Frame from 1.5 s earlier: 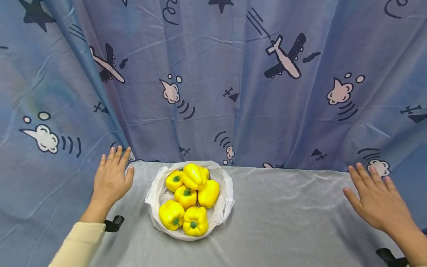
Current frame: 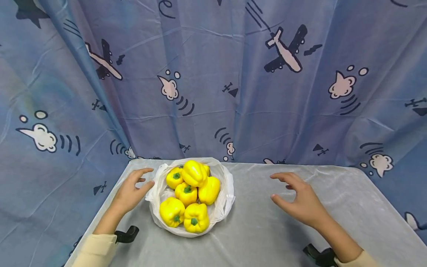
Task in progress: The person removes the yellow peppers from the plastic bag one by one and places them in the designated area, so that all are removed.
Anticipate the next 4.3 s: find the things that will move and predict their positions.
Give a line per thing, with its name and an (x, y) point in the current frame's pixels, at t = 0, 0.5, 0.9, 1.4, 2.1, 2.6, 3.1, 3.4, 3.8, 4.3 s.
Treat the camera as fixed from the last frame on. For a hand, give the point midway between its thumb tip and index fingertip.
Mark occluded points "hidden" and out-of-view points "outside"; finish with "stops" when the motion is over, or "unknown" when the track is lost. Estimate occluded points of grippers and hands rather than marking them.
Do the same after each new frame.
yellow bell pepper: (194, 173) (194, 173) (194, 173) (194, 173) (194, 173) (193, 173) (195, 173) (196, 172) (200, 170) (211, 168)
left hand: (161, 176) (168, 181) (170, 182) stops
right hand: (276, 186) (234, 198) (218, 181) (204, 170) (198, 169) (197, 168) (199, 168) (200, 167) (204, 166) (215, 164)

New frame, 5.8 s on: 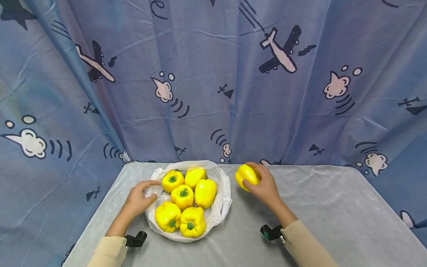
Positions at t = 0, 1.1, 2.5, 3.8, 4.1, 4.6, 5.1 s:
yellow bell pepper: (248, 178) (254, 182) (253, 186) stops
right hand: (252, 172) (258, 176) (258, 176) (228, 191) (215, 199) (201, 212) (198, 217)

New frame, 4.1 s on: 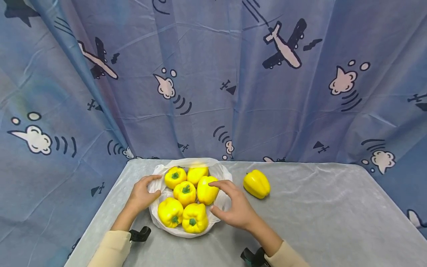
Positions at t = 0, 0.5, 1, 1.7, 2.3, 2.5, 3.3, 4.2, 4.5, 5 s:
yellow bell pepper: (195, 218) (195, 218) (195, 218) (195, 218) (195, 218) (194, 217) (197, 212) (207, 199) (211, 195) (221, 187)
right hand: (217, 196) (203, 209) (200, 214) (199, 215) (199, 214) (199, 213) (203, 207) (213, 194) (218, 190) (228, 182)

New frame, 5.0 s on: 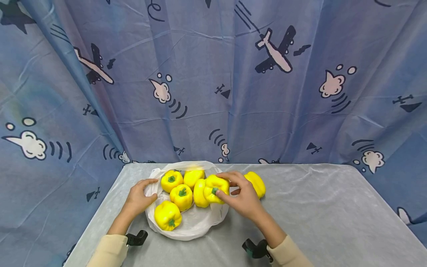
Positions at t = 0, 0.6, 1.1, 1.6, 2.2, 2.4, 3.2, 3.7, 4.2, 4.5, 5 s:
yellow bell pepper: (217, 189) (233, 180) (247, 174) (259, 173) (272, 175) (275, 176) (277, 182) (276, 184) (277, 186) stops
right hand: (223, 184) (241, 175) (256, 170) (267, 168) (280, 170) (283, 171) (285, 178) (285, 181) stops

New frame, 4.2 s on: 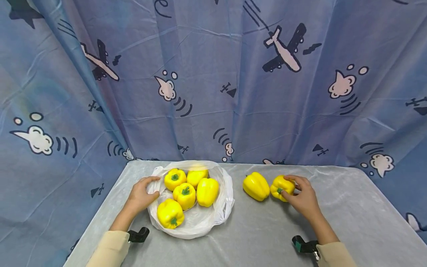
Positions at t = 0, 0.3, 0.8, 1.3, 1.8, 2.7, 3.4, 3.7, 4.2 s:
right hand: (290, 184) (290, 185) (290, 184) (290, 181) (284, 177) (260, 171) (241, 170) (234, 171) (221, 181)

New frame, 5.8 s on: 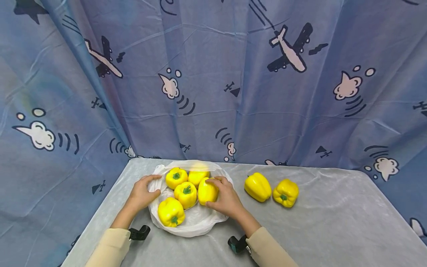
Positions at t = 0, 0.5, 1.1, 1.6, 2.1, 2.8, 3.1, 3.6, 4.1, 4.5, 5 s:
yellow bell pepper: (208, 191) (208, 192) (209, 191) (212, 190) (220, 184) (243, 175) (257, 171) (277, 172) (294, 176) (305, 181) (313, 188)
right hand: (214, 192) (213, 192) (214, 191) (217, 189) (226, 184) (250, 175) (263, 172) (282, 173) (300, 175) (311, 180) (319, 185)

